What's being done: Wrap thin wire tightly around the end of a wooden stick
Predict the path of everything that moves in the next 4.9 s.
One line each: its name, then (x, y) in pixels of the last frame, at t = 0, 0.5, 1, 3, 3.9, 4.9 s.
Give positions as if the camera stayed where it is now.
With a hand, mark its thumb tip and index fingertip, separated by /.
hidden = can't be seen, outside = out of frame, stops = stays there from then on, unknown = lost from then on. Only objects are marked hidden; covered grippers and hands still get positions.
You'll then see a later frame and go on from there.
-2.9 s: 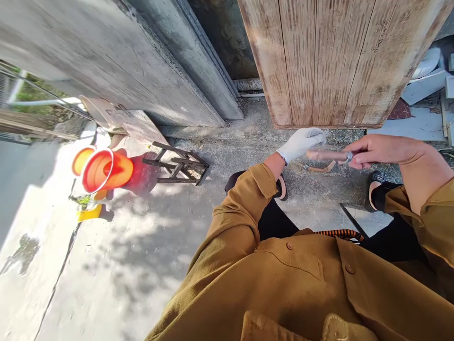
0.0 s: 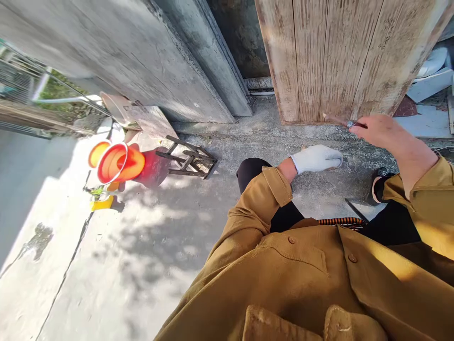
straight wooden stick: (350, 123) (356, 170) hidden hidden (361, 142) (372, 121)
thin metal wire: (347, 137) (356, 167) (356, 154) hidden (356, 147) (362, 135)
left hand: (338, 160)/(335, 166) (345, 150)/(346, 153) (344, 148)/(344, 153) unknown
right hand: (350, 129)/(359, 136) (359, 176)/(364, 180) unknown

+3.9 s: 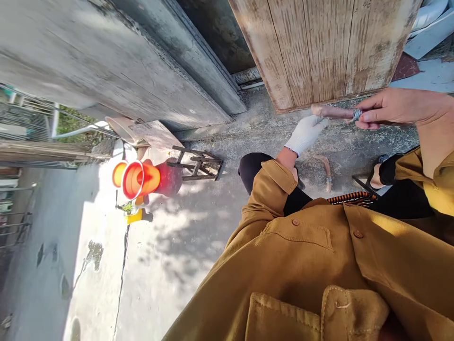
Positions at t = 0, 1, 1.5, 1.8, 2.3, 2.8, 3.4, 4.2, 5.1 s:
straight wooden stick: (353, 115) (364, 89) (348, 146) (363, 86) (347, 148) (372, 77) (345, 116) (345, 145) (352, 140)
thin metal wire: (350, 120) (354, 107) (344, 138) (351, 106) (344, 141) (357, 103) (343, 121) (342, 140) (347, 137)
left hand: (326, 120)/(328, 127) (350, 138)/(344, 145) (330, 124)/(329, 131) (349, 132)/(341, 141) (336, 131)/(335, 136) (356, 131)/(344, 142) unknown
right hand: (348, 120)/(355, 121) (361, 97)/(368, 103) (351, 150)/(359, 149) (357, 92)/(362, 105) (349, 152)/(359, 151) (359, 84)/(361, 96) (342, 125)/(348, 129) (351, 149)/(355, 148) (355, 144)/(360, 145)

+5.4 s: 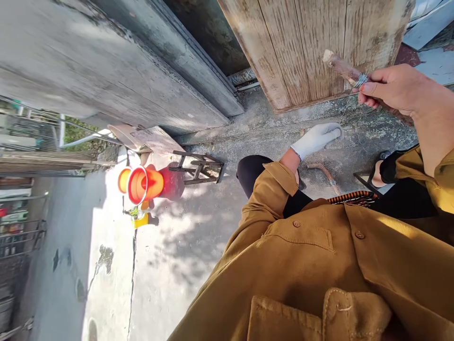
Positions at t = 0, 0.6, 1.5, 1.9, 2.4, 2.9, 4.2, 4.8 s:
straight wooden stick: (363, 82) (344, 133) (353, 133) (357, 103) (356, 140) (374, 95) (339, 90) hidden
thin metal wire: (350, 100) (343, 133) (350, 137) (352, 117) (356, 142) (360, 118) (333, 106) (335, 137)
left hand: (342, 129)/(340, 139) (333, 128)/(334, 134) (339, 140)/(335, 148) (344, 143)/(344, 149) (347, 134)/(344, 140) (356, 142)/(354, 153) (333, 125)/(332, 133) (326, 124)/(326, 129)
right hand: (353, 90)/(357, 102) (348, 136)/(355, 140) (354, 144)/(360, 143) (354, 109)/(361, 115) (355, 153)/(362, 153) (361, 99)/(367, 103) (337, 97)/(342, 105) unknown

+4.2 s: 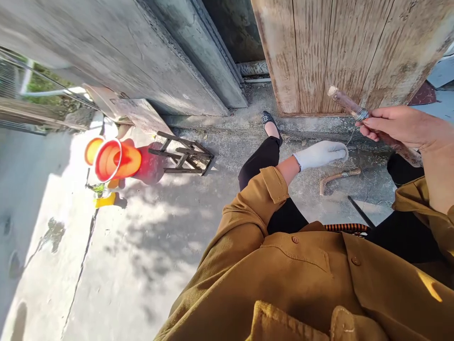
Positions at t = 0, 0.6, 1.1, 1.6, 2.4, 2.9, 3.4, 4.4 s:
straight wooden stick: (365, 117) hidden hidden (351, 152) (346, 166) (360, 125) (355, 133) (373, 116)
thin metal wire: (353, 132) (348, 165) (357, 137) (349, 151) (346, 163) (354, 133) (351, 138) (355, 129)
left hand: (348, 152)/(344, 159) (341, 149)/(338, 154) (354, 160)/(344, 165) (341, 144)/(337, 150) (340, 151)/(339, 155) (354, 158)/(342, 162) (341, 141)/(339, 150) (343, 147)/(340, 156)

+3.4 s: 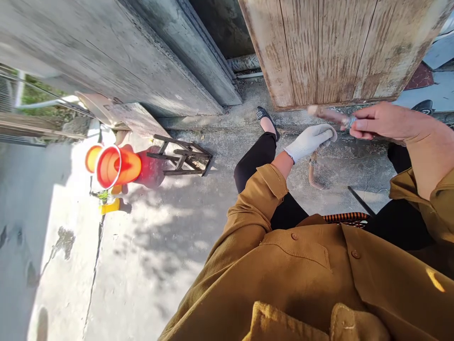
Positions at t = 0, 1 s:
straight wooden stick: (349, 121) (366, 103)
thin metal wire: (345, 127) (349, 117)
right hand: (341, 128)/(349, 130) (354, 113)/(358, 122)

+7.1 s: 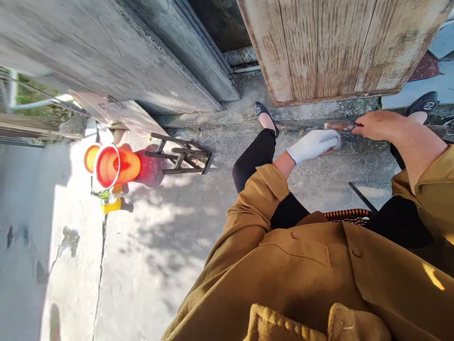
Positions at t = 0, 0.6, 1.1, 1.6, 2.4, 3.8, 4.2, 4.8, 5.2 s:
straight wooden stick: (352, 126) (394, 77) (381, 83) (369, 88) (346, 132) hidden hidden (358, 120) (344, 150)
thin metal wire: (348, 131) (368, 102) (350, 117) (348, 113) (344, 135) (348, 133) (339, 140) (352, 125) (343, 146)
left hand: (337, 140)/(336, 147) (341, 139)/(338, 148) (330, 121)/(324, 138) (339, 135)/(333, 143) (326, 126)/(327, 134) (339, 140)/(336, 147) (325, 126)/(325, 132) (339, 139)/(335, 146) (324, 127)/(324, 134)
right hand: (351, 132)/(362, 133) (382, 78)/(376, 88) unknown

